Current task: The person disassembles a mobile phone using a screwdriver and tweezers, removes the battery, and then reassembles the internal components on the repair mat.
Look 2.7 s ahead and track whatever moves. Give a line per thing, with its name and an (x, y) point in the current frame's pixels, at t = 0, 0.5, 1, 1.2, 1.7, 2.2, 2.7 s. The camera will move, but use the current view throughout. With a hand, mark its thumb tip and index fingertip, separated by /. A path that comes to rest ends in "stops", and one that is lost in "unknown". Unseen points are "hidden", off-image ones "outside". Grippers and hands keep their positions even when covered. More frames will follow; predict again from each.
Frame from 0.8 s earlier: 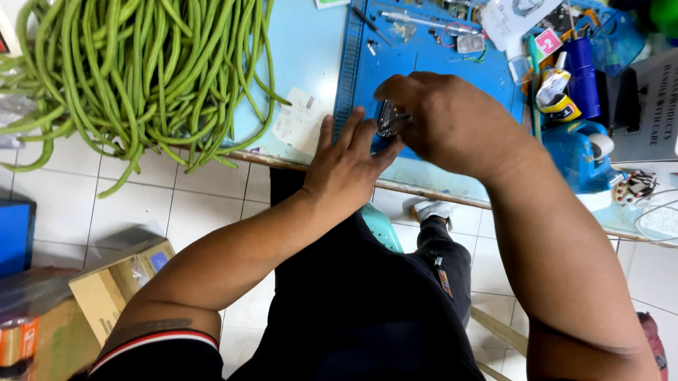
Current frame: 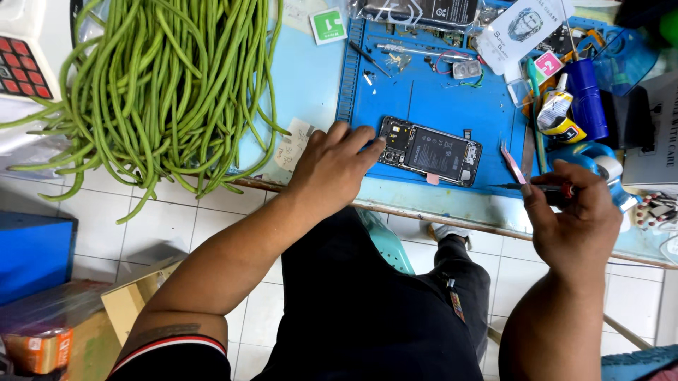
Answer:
black precision screwdriver with red cap: (540, 189) (535, 187) (550, 189) (543, 200) (508, 176) (475, 152) (418, 129)
left hand: (357, 164)/(379, 143) (357, 159)/(381, 136) (370, 152)/(394, 133) (369, 162)/(397, 140) (366, 165)/(393, 147) (363, 165)/(378, 143) (372, 160)/(381, 143)
right hand: (527, 190)/(560, 174) (523, 184)/(563, 163) (534, 188)/(578, 164) (529, 195)/(561, 183) (516, 188)/(537, 142) (463, 151)/(473, 149) (428, 136)/(423, 122)

